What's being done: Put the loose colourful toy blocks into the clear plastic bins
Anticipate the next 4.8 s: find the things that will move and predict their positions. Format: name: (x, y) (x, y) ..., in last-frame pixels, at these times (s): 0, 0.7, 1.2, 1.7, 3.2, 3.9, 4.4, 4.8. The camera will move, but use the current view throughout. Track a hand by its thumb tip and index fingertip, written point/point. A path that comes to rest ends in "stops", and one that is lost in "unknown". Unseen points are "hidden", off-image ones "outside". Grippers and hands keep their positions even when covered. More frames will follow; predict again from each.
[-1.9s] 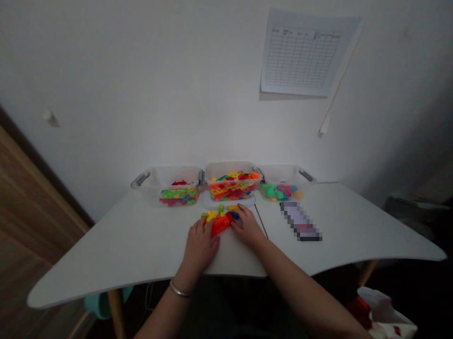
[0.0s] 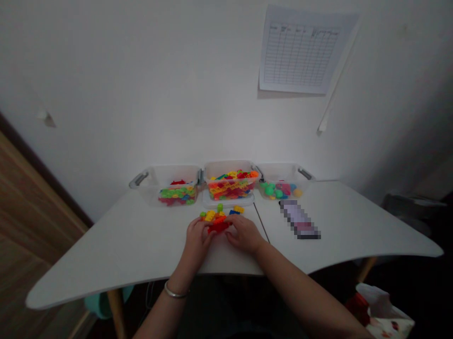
dark red toy block: (219, 227) (233, 207) (246, 171) (240, 170) stops
yellow rectangular toy block: (237, 209) (237, 209) (237, 209) (237, 209) (238, 211) (228, 226) (224, 229) (224, 229)
left hand: (210, 230)/(212, 225) (213, 232)/(214, 219) (212, 234)/(216, 222) (212, 234)/(215, 223) (214, 234)/(217, 224) (220, 237)/(227, 224) (216, 234)/(222, 227) (215, 233)/(219, 226)
right hand: (228, 232)/(222, 223) (237, 209)/(238, 209) (250, 173)/(246, 168) (244, 180)/(244, 167) (243, 216)/(239, 208) (232, 226)/(232, 225) (227, 230)/(226, 227) (225, 235)/(219, 228)

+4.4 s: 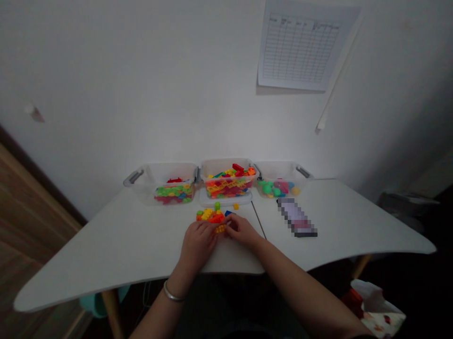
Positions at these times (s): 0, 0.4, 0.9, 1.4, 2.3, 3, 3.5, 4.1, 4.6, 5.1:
yellow rectangular toy block: (221, 229) (221, 229) (239, 183) (241, 171) hidden hidden hidden hidden hidden hidden
small yellow toy block: (236, 206) (236, 206) (236, 206) (236, 206) (236, 206) (237, 209) (240, 215) (251, 181) (245, 172) hidden
left hand: (213, 234)/(220, 226) (212, 232)/(216, 225) (210, 233)/(210, 218) stops
right hand: (225, 230)/(224, 226) (222, 234)/(217, 227) (241, 188)/(242, 188) (245, 173)/(242, 168) (248, 197)/(250, 180) (242, 219)/(236, 210) (242, 216)/(238, 213) (249, 180)/(249, 174) (246, 174)/(242, 171) (242, 181)/(246, 168)

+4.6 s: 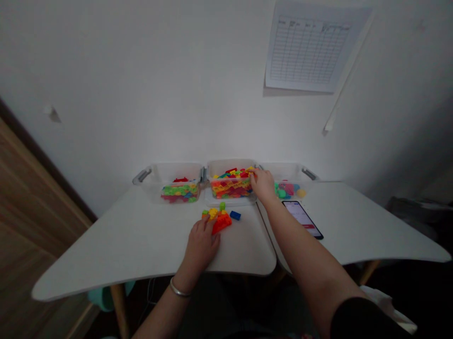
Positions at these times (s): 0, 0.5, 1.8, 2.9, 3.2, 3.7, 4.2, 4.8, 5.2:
blue toy block: (236, 216) (236, 216) (241, 210) (241, 175) (234, 178) (229, 175) stops
lime green toy block: (222, 206) (222, 206) (222, 206) (222, 206) (222, 206) (222, 206) (222, 206) (222, 206) (236, 206)
right hand: (252, 175)/(248, 172) (248, 182)/(252, 169) (243, 215)/(240, 206) (245, 179)/(240, 167) (241, 181)/(235, 171) (237, 186)/(233, 170) (238, 191)/(234, 174) (221, 222)/(217, 209) (238, 212)/(231, 204)

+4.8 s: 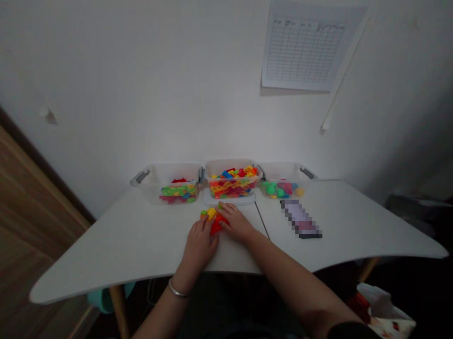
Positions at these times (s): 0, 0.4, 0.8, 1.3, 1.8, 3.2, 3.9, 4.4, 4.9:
lime green toy block: (220, 206) (234, 206) (237, 208) (235, 209) (231, 215) (232, 174) stops
right hand: (219, 222)/(215, 209) (236, 211)/(229, 203) (244, 212)/(240, 206) (237, 213)/(236, 206) (234, 217)/(231, 213) (233, 180)/(233, 173) (225, 216)/(220, 204) (227, 225)/(222, 219) (233, 220)/(231, 214)

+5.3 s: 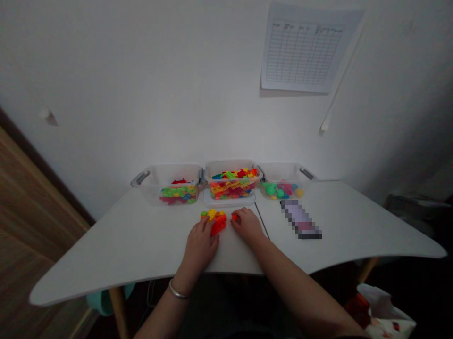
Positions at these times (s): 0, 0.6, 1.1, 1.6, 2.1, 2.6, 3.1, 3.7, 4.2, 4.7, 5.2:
small orange toy block: (234, 218) (241, 178) (236, 177) (235, 175) hidden hidden hidden hidden hidden hidden hidden
long orange toy block: (218, 227) (218, 227) (218, 227) (218, 227) (218, 227) (218, 227) (219, 226) (226, 222) (233, 215) (234, 219) (238, 209)
right hand: (233, 220)/(233, 216) (242, 183)/(240, 177) (239, 178)/(233, 175) (237, 175)/(234, 176) (235, 188)/(232, 179) (224, 227)/(218, 216) (228, 227)/(224, 225) (227, 225)/(233, 220) (238, 219)/(236, 214) (238, 222)/(233, 217) (235, 212)/(235, 206)

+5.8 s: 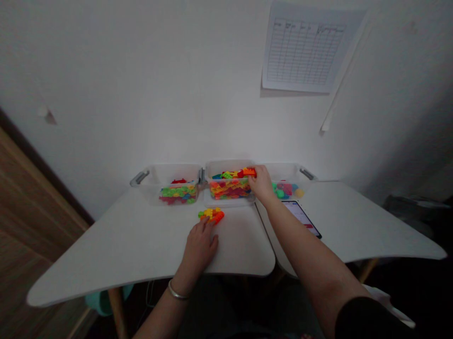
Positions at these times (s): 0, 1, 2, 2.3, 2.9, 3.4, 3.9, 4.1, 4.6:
orange rectangular toy block: (219, 218) (219, 218) (221, 221) (229, 218) (230, 219) (243, 190) (242, 171) stops
right hand: (250, 176)/(247, 168) (247, 188)/(248, 169) (229, 228)/(219, 217) (233, 222)/(229, 217) (231, 221)/(227, 214) (243, 192)/(242, 184) (238, 170)/(237, 168) (238, 171)/(236, 172) (240, 178)/(241, 166)

